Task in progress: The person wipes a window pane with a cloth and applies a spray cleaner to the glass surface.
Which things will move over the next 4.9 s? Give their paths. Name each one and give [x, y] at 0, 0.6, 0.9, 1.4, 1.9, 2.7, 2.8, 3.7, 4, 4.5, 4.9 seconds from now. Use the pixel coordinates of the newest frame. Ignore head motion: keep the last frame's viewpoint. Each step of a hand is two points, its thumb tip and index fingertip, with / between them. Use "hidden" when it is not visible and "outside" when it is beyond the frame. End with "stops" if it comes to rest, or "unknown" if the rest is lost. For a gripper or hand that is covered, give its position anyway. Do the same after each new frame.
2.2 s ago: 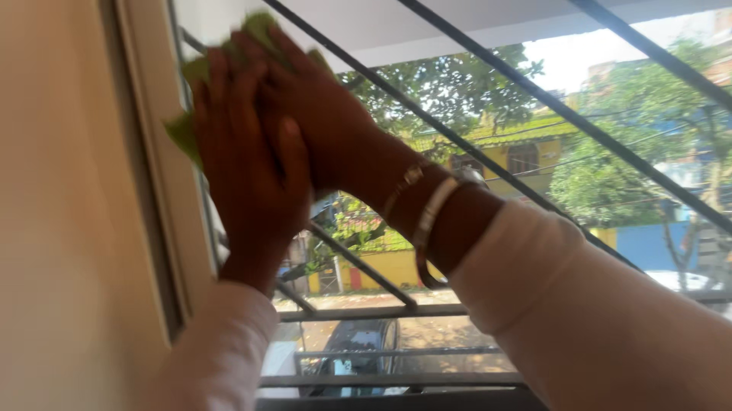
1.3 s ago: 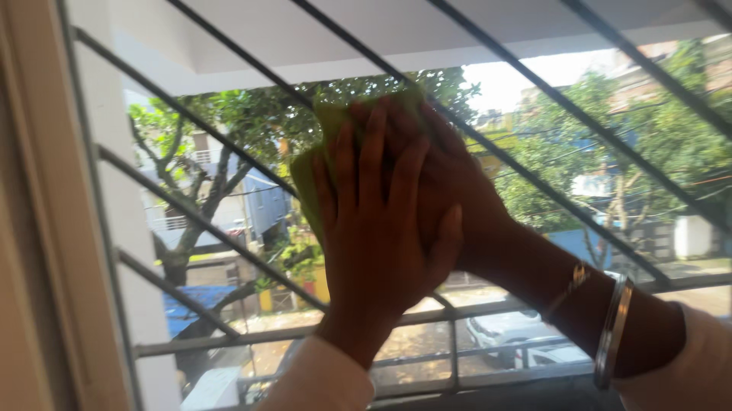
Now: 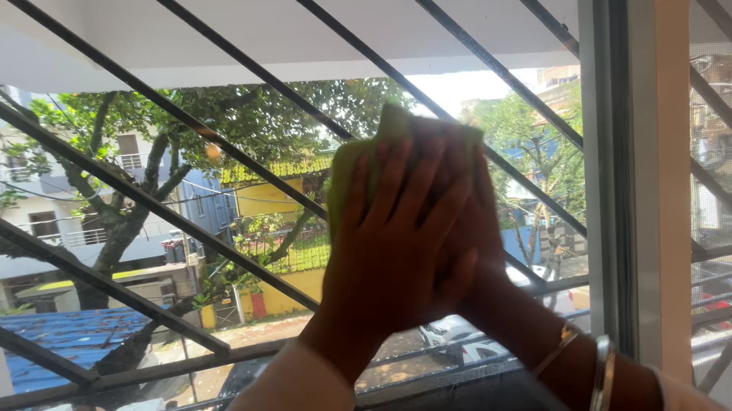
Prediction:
green cleaning cloth: [403, 188] [295, 289] [214, 114] [245, 242] [357, 247] [543, 156] [551, 153] outside outside [46, 110] [182, 312]
left hand: [468, 248]/[462, 173] [364, 350]/[342, 270] [276, 168]/[261, 91] [313, 290]/[283, 218] [424, 298]/[412, 224] [622, 221]/[626, 179] [628, 223]/[633, 180] outside outside [96, 144]/[58, 57] [261, 357]/[213, 290]
right hand: [381, 217]/[385, 146] [283, 317]/[268, 243] [208, 170]/[196, 64] [236, 275]/[212, 198] [348, 266]/[350, 198] [532, 192]/[600, 119] [523, 202]/[605, 123] [354, 13]/outside [251, 18]/outside [78, 180]/[29, 85] [181, 347]/[142, 282]

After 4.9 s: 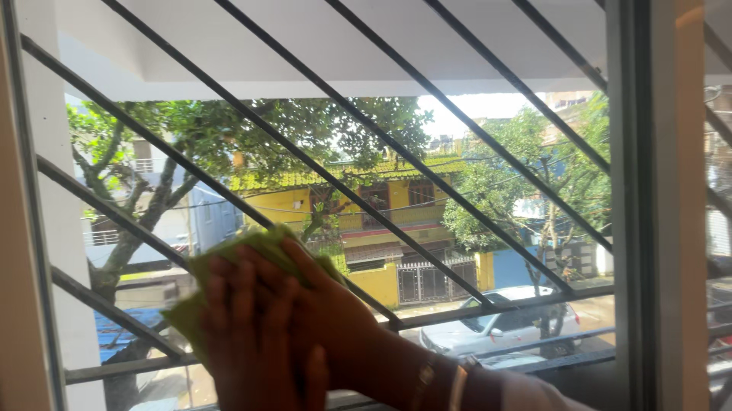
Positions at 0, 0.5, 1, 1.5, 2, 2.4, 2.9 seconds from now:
green cleaning cloth: [252, 297] [406, 249] [432, 59] [379, 149] [340, 340] [343, 125] [268, 52]
left hand: [319, 341]/[282, 277] [463, 304]/[461, 239] [481, 95]/[485, 27] [433, 196]/[430, 125] [373, 364]/[382, 338] [401, 177]/[397, 107] [313, 73]/[308, 6]
right hand: [245, 331]/[219, 269] [373, 287]/[384, 223] [396, 109]/[421, 22] [360, 182]/[369, 115] [344, 338]/[329, 302] [324, 168]/[332, 91] [256, 91]/[248, 1]

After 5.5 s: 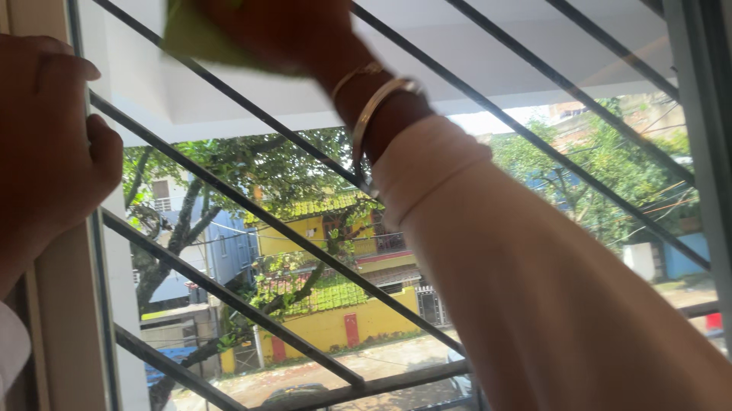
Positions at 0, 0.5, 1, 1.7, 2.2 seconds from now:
green cleaning cloth: hidden [196, 131] [190, 120] [373, 130] [636, 116]

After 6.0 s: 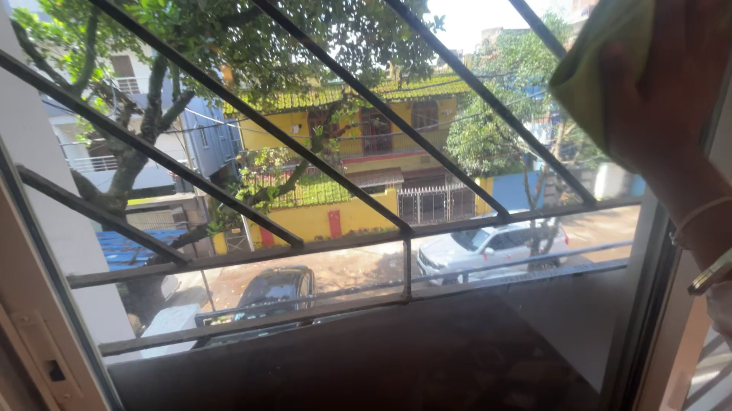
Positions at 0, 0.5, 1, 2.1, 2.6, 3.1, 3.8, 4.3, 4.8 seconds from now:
green cleaning cloth: [618, 74] [415, 82] [416, 112] hidden outside [547, 6] [458, 103] [402, 66] [265, 405]
right hand: [600, 66]/outside [398, 102]/[421, 5] [379, 150]/[401, 45] unknown

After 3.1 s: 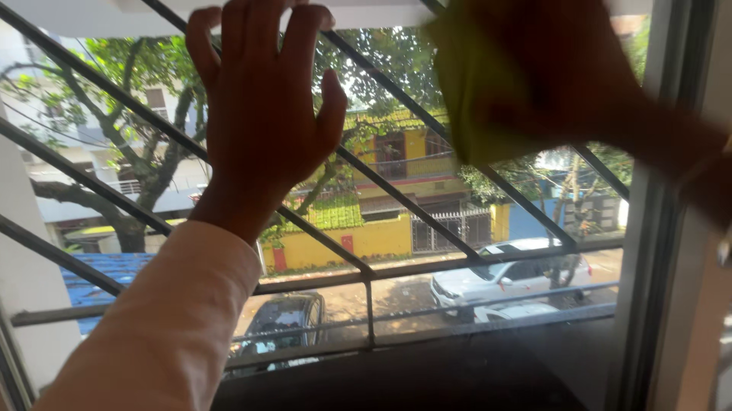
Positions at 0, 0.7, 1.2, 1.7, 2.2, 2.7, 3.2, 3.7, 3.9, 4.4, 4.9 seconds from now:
green cleaning cloth: [469, 91] [393, 176] [328, 150] outside [110, 222] outside [230, 406] outside [419, 339] [528, 387] [612, 381]
left hand: [316, 77]/[319, 28] [307, 91]/[311, 18] [68, 227]/[57, 184] [1, 259]/outside [13, 273]/[11, 228] outside/[76, 410] outside/[225, 388] outside/[363, 389] [419, 386]/[404, 330] outside/[520, 369] outside/[624, 372]

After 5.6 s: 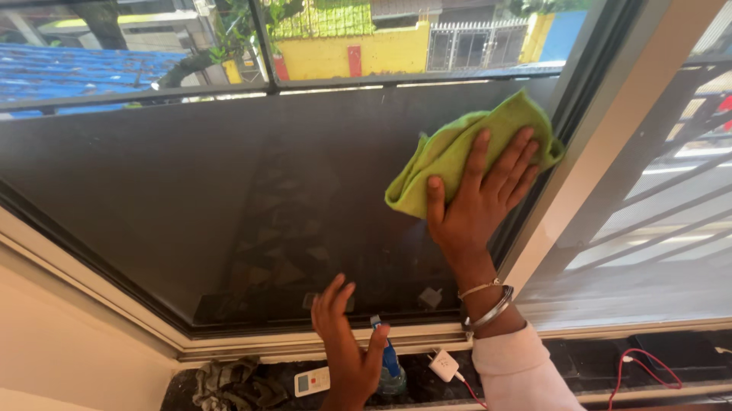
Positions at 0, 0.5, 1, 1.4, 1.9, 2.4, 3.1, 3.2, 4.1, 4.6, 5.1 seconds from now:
green cleaning cloth: [469, 154] [442, 276] [435, 292] [421, 322] [395, 307] [401, 283] [363, 288] [354, 290] [254, 279] [215, 314] [182, 306]
spray bottle with blue nozzle: [389, 363] [384, 362] [372, 359] [370, 367] [350, 399] outside outside outside outside outside outside
left hand: [385, 319]/[354, 283] [420, 373]/[363, 318] [399, 357]/[381, 330] [401, 353]/[382, 334] [389, 383]/[372, 355] [358, 410]/[345, 381] [253, 373]/[242, 359] [243, 372]/[231, 356] [156, 383]/[149, 368] [146, 386]/[138, 374] [150, 383]/[142, 371]
right hand: [435, 182]/[488, 140] [436, 267]/[473, 271] [461, 278]/[437, 271] [431, 301]/[412, 298] [420, 284]/[390, 273] [420, 266]/[399, 264] [347, 273]/[388, 289] [334, 273]/[381, 289] [230, 296]/[263, 264] [208, 337]/[189, 311] [184, 319]/[155, 301]

